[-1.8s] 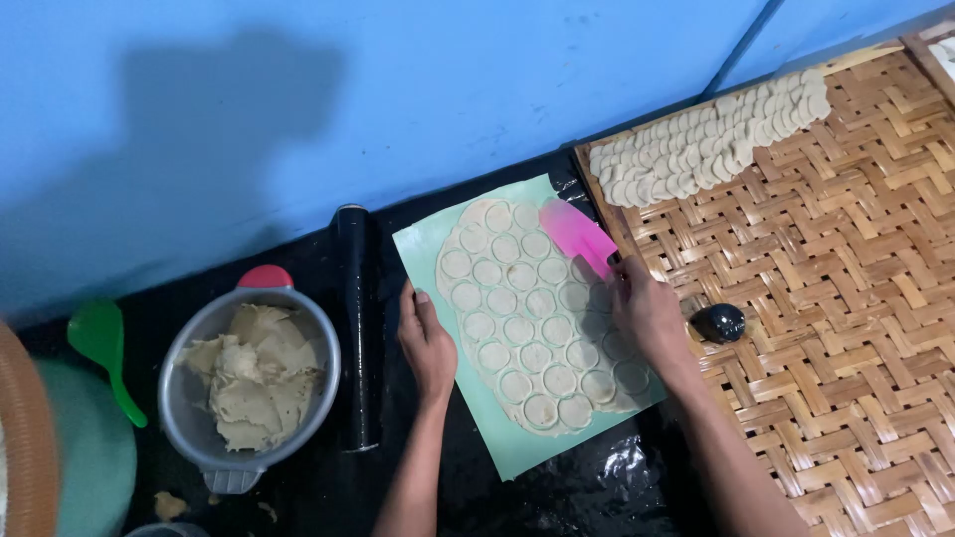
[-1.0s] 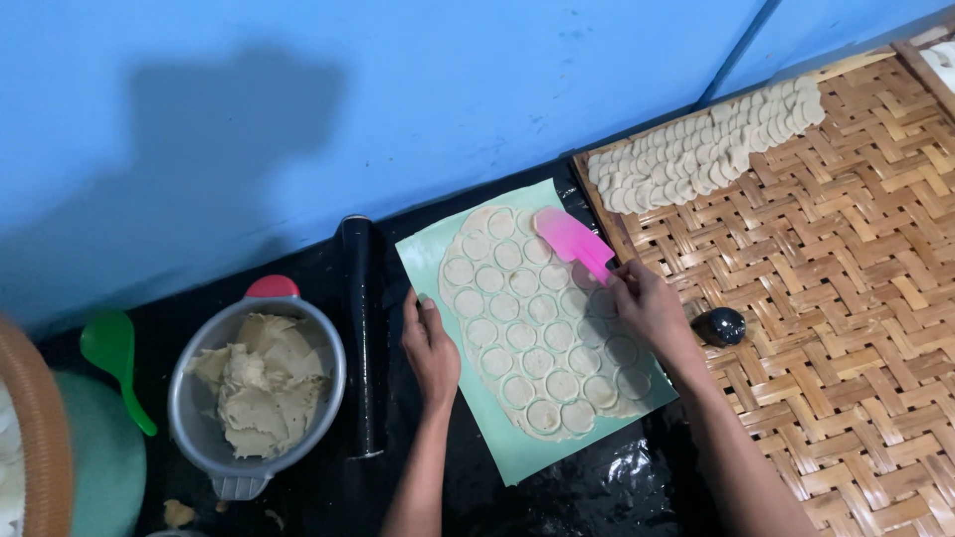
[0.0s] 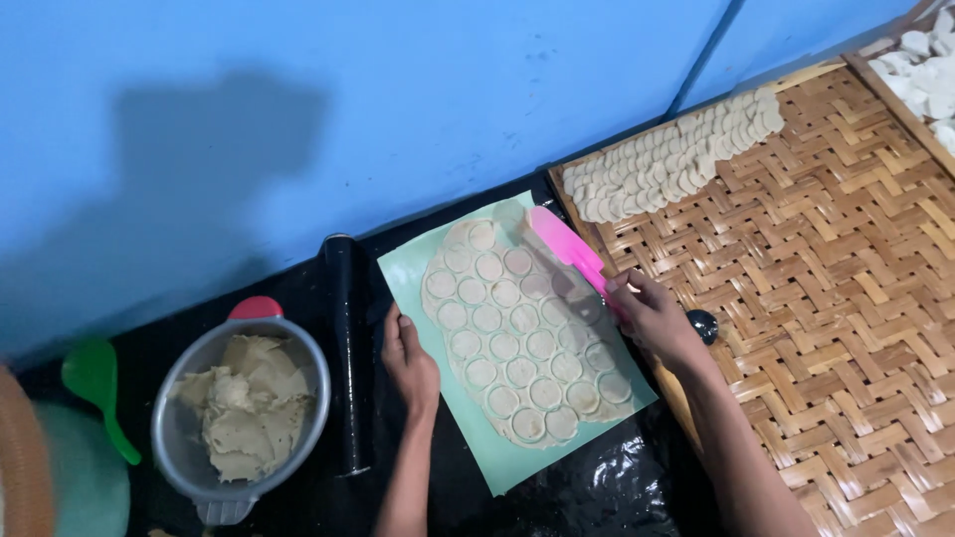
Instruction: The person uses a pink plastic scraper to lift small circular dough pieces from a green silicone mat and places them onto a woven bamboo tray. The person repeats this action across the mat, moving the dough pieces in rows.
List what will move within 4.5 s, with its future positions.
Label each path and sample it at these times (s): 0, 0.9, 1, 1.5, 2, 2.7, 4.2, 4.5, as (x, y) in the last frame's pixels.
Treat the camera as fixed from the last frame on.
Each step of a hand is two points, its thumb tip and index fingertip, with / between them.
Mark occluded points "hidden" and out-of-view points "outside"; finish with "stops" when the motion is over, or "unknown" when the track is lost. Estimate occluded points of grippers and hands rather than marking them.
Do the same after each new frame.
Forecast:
pink plastic scraper: (566, 246) (758, 183) (755, 184) (763, 195) (705, 264) (642, 146) (695, 315) (697, 309)
green silicone mat with cut dough sheet: (516, 340) (549, 360) (550, 361) (551, 361) (552, 363) (556, 363) (573, 362) (571, 361)
black round dough cutter: (701, 327) (701, 327) (701, 327) (701, 327) (696, 329) (650, 200) stops
small dough circle: (527, 228) (719, 149) (717, 151) (716, 167) hidden hidden hidden hidden
left hand: (405, 320)/(403, 296) (447, 305)/(455, 290) (447, 307)/(456, 290) (450, 305)/(458, 290) (449, 305)/(459, 293) (450, 305)/(460, 293) (469, 305)/(476, 291) (468, 306)/(476, 291)
right hand: (612, 288)/(607, 294) (786, 227)/(785, 229) (782, 228)/(781, 229) (787, 235)/(798, 234) (681, 350)/(733, 319) (644, 214)/(679, 185) (729, 366)/(732, 346) (731, 362)/(734, 342)

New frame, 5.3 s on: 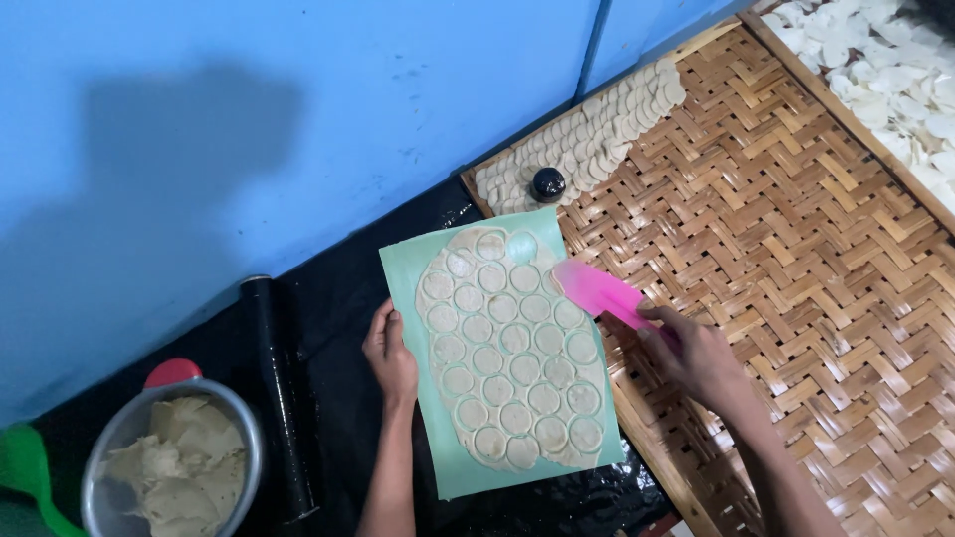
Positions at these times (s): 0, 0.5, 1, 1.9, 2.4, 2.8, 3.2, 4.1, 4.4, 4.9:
pink plastic scraper: (601, 294) (616, 262) (674, 168) (685, 174) (612, 294) (603, 293) (595, 292) (674, 161) (672, 158) (684, 165)
green silicone mat with cut dough sheet: (501, 354) (499, 353) (500, 353) (511, 352) (518, 342) stops
small dough circle: (555, 279) (578, 242) (640, 138) (626, 141) hidden hidden hidden hidden hidden hidden
small dough circle: (524, 279) (524, 279) (524, 279) (524, 279) (524, 279) (524, 279) (524, 279) (637, 133) (632, 134) (628, 140)
left hand: (393, 314)/(399, 297) (392, 313)/(399, 297) (395, 313)/(402, 298) (413, 331)/(420, 303) (421, 315)/(431, 290) (421, 318)/(429, 292) (421, 319)/(429, 293) (425, 316)/(432, 289) stops
right hand: (647, 329)/(646, 310) (658, 316)/(647, 306) (691, 211)/(699, 202) (701, 227)/(711, 206) (649, 351)/(652, 325) (635, 344)/(638, 321) (632, 335)/(632, 320) (687, 207)/(695, 200) (686, 201)/(693, 192) (698, 210)/(709, 195)

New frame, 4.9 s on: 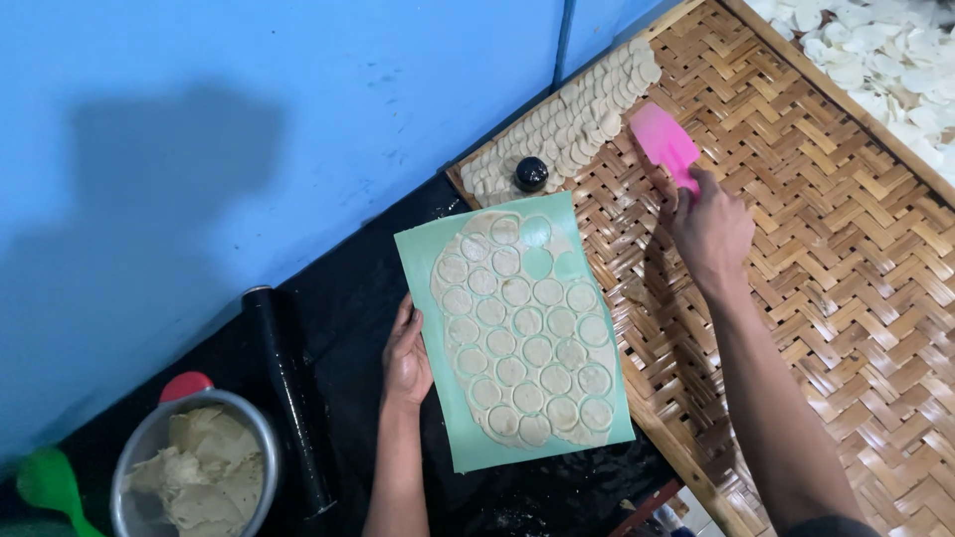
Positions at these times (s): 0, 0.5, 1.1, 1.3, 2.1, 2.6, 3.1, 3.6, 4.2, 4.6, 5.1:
pink plastic scraper: (667, 145) (631, 277) (630, 286) (631, 284) (616, 287) (670, 160) (663, 133) (671, 135) (599, 281) (596, 294) (600, 293)
small dough circle: (582, 297) (582, 297) (582, 297) (582, 297) (567, 279) (628, 139) (621, 121) (621, 122) hidden hidden hidden
right hand: (684, 189)/(694, 173) (667, 328)/(672, 306) (666, 333)/(671, 313) (670, 327)/(676, 306) (667, 326)/(662, 323) (690, 211)/(693, 199) (681, 176)/(688, 168) (690, 179)/(698, 164) (641, 327)/(638, 303) (642, 337)/(640, 310) (647, 336)/(644, 314)

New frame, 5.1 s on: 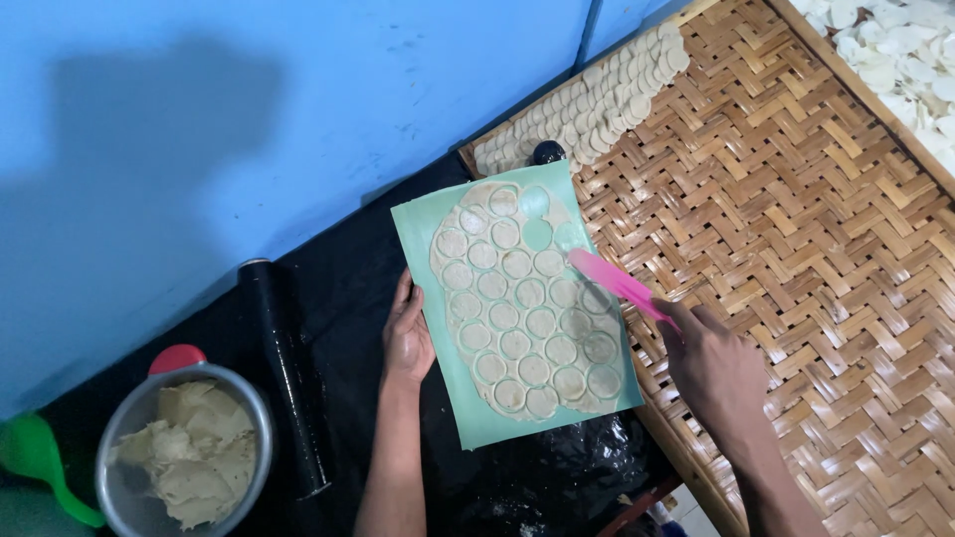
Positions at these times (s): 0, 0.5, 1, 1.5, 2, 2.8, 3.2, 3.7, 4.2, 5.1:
pink plastic scraper: (613, 282) (611, 281) (603, 259) (588, 254) (611, 269) (595, 273) (597, 275) (690, 162) (687, 124) (594, 245)
small dough circle: (549, 264) (549, 264) (549, 264) (549, 264) (549, 264) (549, 264) (554, 263) (654, 135) (655, 97) hidden
right hand: (659, 326)/(657, 305) (653, 329)/(652, 305) (651, 305)/(649, 283) (637, 295)/(630, 273) (652, 315)/(654, 293) (638, 310)/(640, 291) (644, 315)/(636, 306) (706, 213)/(710, 206) (700, 165)/(708, 159) (640, 293)/(639, 269)

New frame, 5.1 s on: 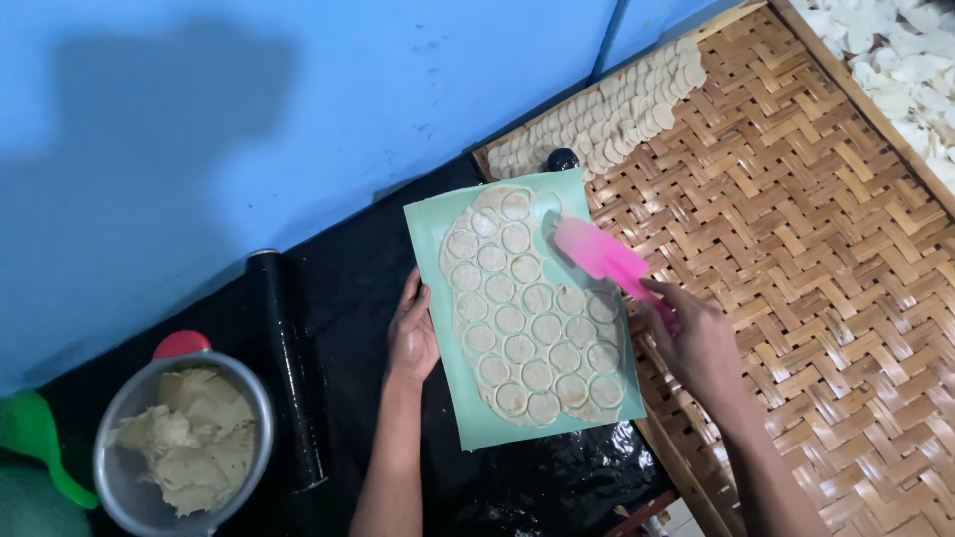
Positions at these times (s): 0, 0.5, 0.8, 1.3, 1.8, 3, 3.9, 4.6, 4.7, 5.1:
pink plastic scraper: (601, 257) (576, 297) (587, 281) (576, 277) (581, 279) (566, 286) (611, 260) (625, 285) (635, 287) (620, 283)
small dough circle: (525, 268) (525, 268) (525, 268) (525, 268) (525, 268) (520, 274) (570, 237) (577, 275) stops
right hand: (646, 306)/(646, 282) (624, 339)/(623, 320) (630, 327)/(629, 310) (618, 324)/(619, 304) (619, 325)/(625, 309) (611, 326)/(614, 316) (654, 305)/(643, 308) (671, 323)/(674, 318) (680, 324)/(685, 315) (665, 323)/(678, 309)

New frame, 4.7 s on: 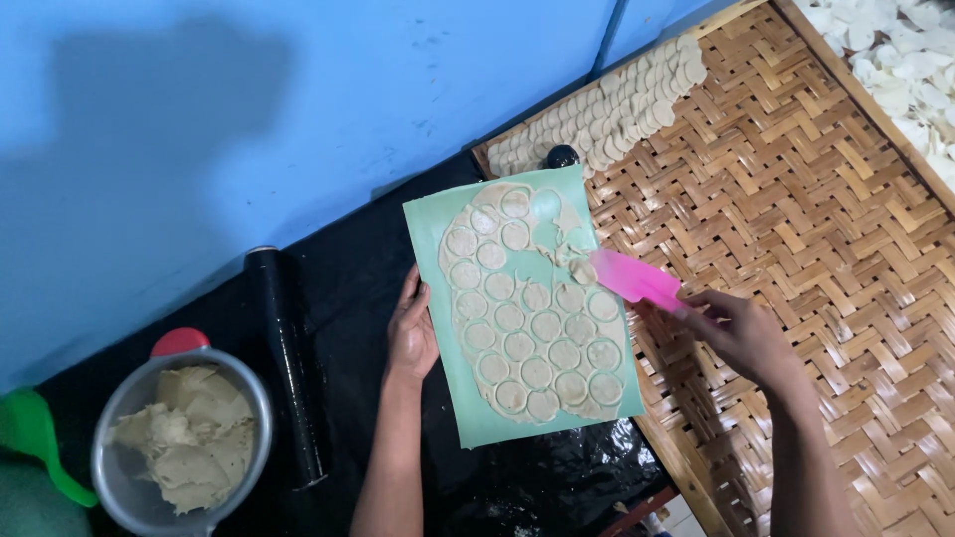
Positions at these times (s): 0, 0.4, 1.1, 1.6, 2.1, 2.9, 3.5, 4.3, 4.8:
pink plastic scraper: (637, 280) (623, 276) (605, 233) (646, 267) (639, 278) (718, 160) (719, 125) (591, 253) (591, 250)
small dough circle: (582, 272) (582, 272) (582, 272) (582, 272) (584, 270) (687, 131) (693, 100) hidden hidden
right hand: (682, 318)/(687, 309) (668, 316)/(681, 302) (651, 278)/(650, 258) (690, 311)/(700, 295) (683, 320)/(691, 304) (735, 213)/(730, 210) (727, 169)/(738, 162) (630, 307)/(633, 286) (628, 302)/(629, 283)

